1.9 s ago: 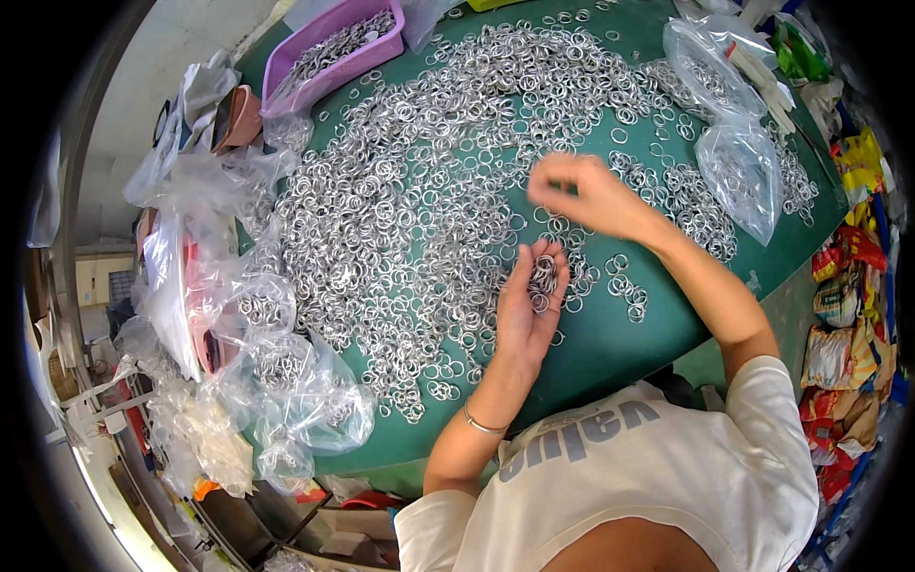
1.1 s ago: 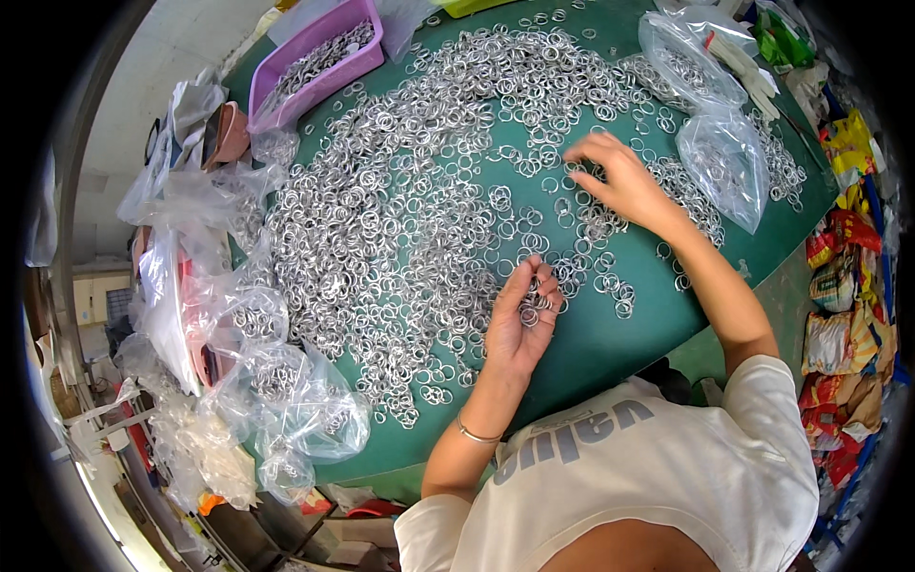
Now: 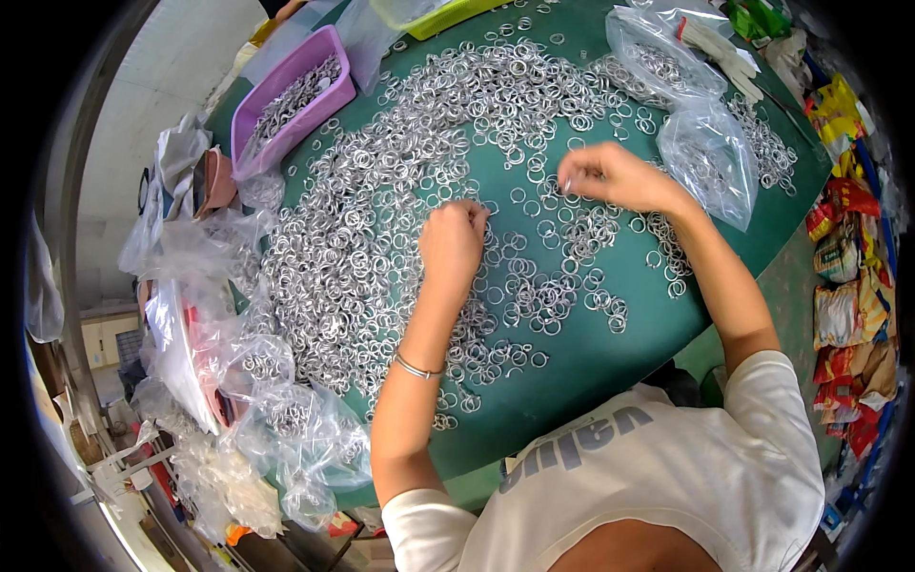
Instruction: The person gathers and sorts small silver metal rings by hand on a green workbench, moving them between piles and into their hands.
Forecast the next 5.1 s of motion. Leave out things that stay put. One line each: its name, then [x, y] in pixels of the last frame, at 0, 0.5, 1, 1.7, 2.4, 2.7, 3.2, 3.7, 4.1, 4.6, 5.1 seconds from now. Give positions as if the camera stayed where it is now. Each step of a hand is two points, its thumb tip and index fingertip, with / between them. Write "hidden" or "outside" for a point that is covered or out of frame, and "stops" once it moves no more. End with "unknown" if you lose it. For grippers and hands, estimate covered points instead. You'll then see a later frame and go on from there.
handful of silver rings: hidden hidden [522, 256] [595, 286] hidden hidden hidden hidden hidden hidden hidden
small bunch of silver rings: hidden hidden hidden hidden hidden hidden hidden hidden [590, 197] [614, 190] [632, 184]
left hand: [483, 213]/[475, 212] [530, 160]/[518, 160] [496, 224]/[522, 208] [596, 310]/[594, 252] [482, 365]/[489, 354] [493, 356]/[492, 335] [534, 327]/[532, 306] [499, 302]/[501, 288] [515, 201]/[516, 179] [499, 197]/[505, 187] [521, 222]/[521, 208]
right hand: [573, 190]/[561, 189] [550, 169]/[544, 155] [576, 171]/[559, 183] [578, 241]/[564, 245] [631, 46]/[639, 33] [628, 131]/[623, 106] [572, 309]/[566, 291] [564, 223]/[572, 210] [576, 205]/[576, 207] [613, 174]/[609, 178] [616, 153]/[626, 175]

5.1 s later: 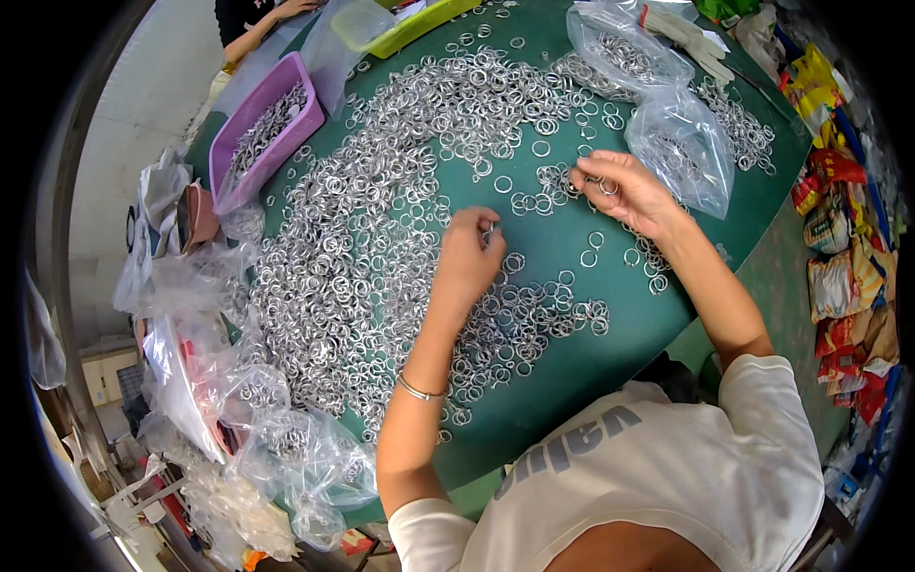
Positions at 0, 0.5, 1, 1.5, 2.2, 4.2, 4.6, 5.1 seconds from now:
handful of silver rings: hidden hidden hidden hidden hidden hidden [542, 236] [563, 245]
left hand: [495, 234]/[493, 219] [494, 224]/[488, 206] [474, 227]/[465, 213] [492, 208]/[487, 188] [589, 244]/[583, 198] [563, 233]/[565, 221] [544, 228]/[550, 217] [565, 235]/[565, 225]
right hand: [582, 154]/[594, 176] [595, 225]/[596, 214] [579, 217]/[582, 213] [582, 145]/[590, 137] [661, 243]/[650, 200] [615, 202]/[619, 191] [604, 206]/[596, 215] [584, 252]/[581, 269]

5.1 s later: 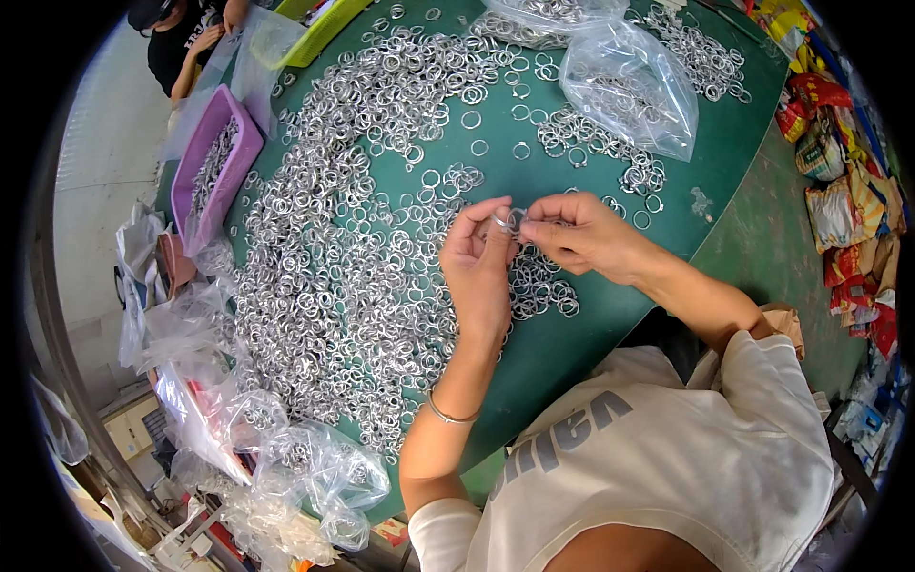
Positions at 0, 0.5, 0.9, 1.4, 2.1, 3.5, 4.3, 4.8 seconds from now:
handful of silver rings: [505, 223] [535, 231] [543, 242] [546, 251] [548, 277] [550, 282] hidden hidden
small bunch of silver rings: hidden [583, 230] hidden hidden hidden hidden hidden [614, 179]
left hand: [504, 211]/[505, 200] [529, 245]/[525, 237] [534, 247]/[534, 239] [541, 256]/[537, 238] [537, 278]/[541, 266] [539, 289]/[541, 289] [454, 265]/[442, 239] [507, 260]/[495, 236]
right hand: [527, 227]/[530, 245] [551, 231]/[552, 223] [559, 251]/[561, 238] [556, 257]/[566, 253] [553, 289]/[560, 301] [568, 288]/[579, 293] [577, 205]/[573, 193] [599, 140]/[586, 161]

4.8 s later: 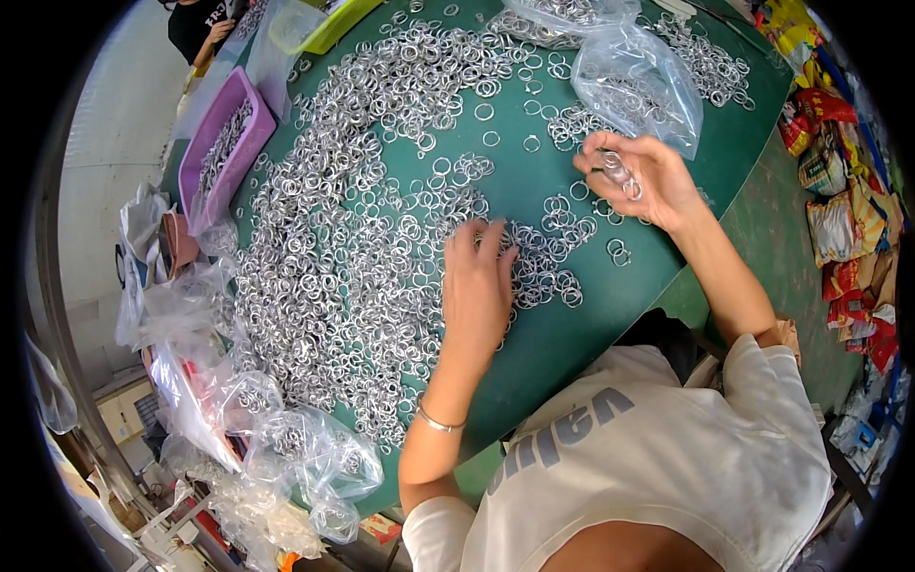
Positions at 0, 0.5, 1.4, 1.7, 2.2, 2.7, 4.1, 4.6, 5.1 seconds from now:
handful of silver rings: hidden hidden hidden hidden hidden [453, 310] [447, 313] [515, 382] [501, 404]
left hand: [511, 250]/[501, 225] [464, 301]/[470, 284] [419, 305]/[414, 292] [462, 295]/[445, 274] [495, 283]/[486, 271] [439, 305]/[448, 283] [444, 305]/[460, 302] [478, 352]/[509, 345] [490, 377]/[504, 371]
right hand: [605, 135]/[592, 154] [557, 203]/[553, 183] [558, 268]/[552, 246] [504, 272]/[502, 246] [539, 228]/[547, 219] [498, 287]/[496, 276] [494, 259]/[493, 248] [498, 366]/[509, 364] [517, 326]/[495, 319]

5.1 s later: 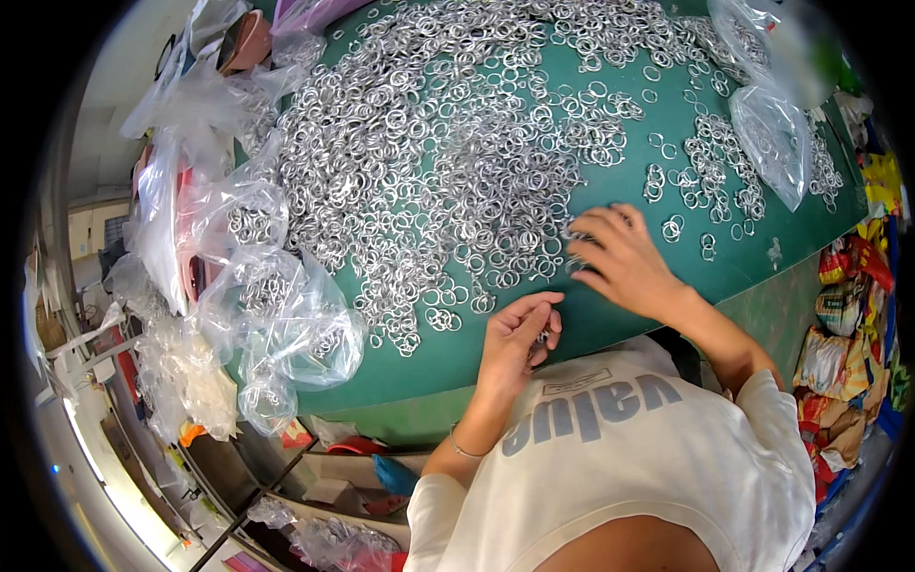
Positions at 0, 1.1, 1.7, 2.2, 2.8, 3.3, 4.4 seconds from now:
handful of silver rings: [543, 336] hidden [536, 252] [542, 280] hidden hidden hidden
left hand: [546, 302]/[562, 303] [545, 261]/[539, 243] [531, 237]/[546, 243] [533, 250]/[542, 273] [510, 232]/[498, 203] [505, 245]/[485, 219] [484, 225]/[470, 202]
right hand: [590, 266]/[578, 248] [628, 202]/[613, 181] [649, 194]/[646, 195] [597, 245]/[590, 210] [637, 189]/[636, 174] [577, 231]/[559, 201] [526, 188]/[515, 176]

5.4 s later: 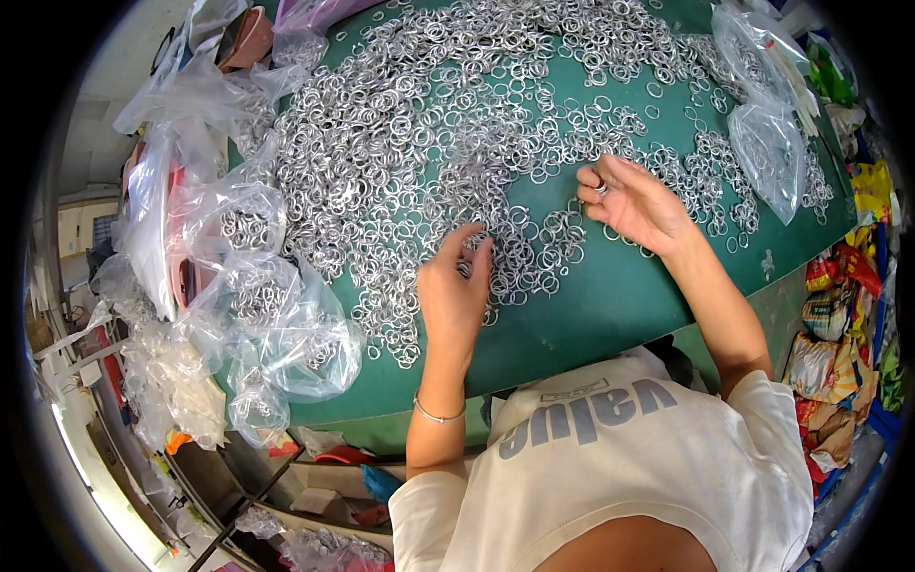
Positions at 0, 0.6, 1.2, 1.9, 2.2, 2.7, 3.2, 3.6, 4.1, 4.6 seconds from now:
handful of silver rings: hidden [531, 292] [620, 216] hidden hidden hidden hidden hidden hidden hidden
left hand: [484, 243]/[474, 226] [509, 235]/[536, 237] [623, 256]/[636, 217] [497, 201]/[456, 153] [520, 234]/[523, 200] [551, 282]/[536, 241] [564, 288]/[598, 246] [514, 298]/[510, 277] [490, 306]/[478, 294] [494, 306]/[489, 286]
right hand: [604, 161]/[594, 166] [533, 266]/[530, 267] [618, 182]/[595, 179] [644, 79]/[642, 53] [528, 211]/[509, 183] [641, 189]/[634, 164] [603, 248]/[591, 198] [621, 213]/[603, 181] [525, 231]/[514, 229] [509, 118]/[504, 101]

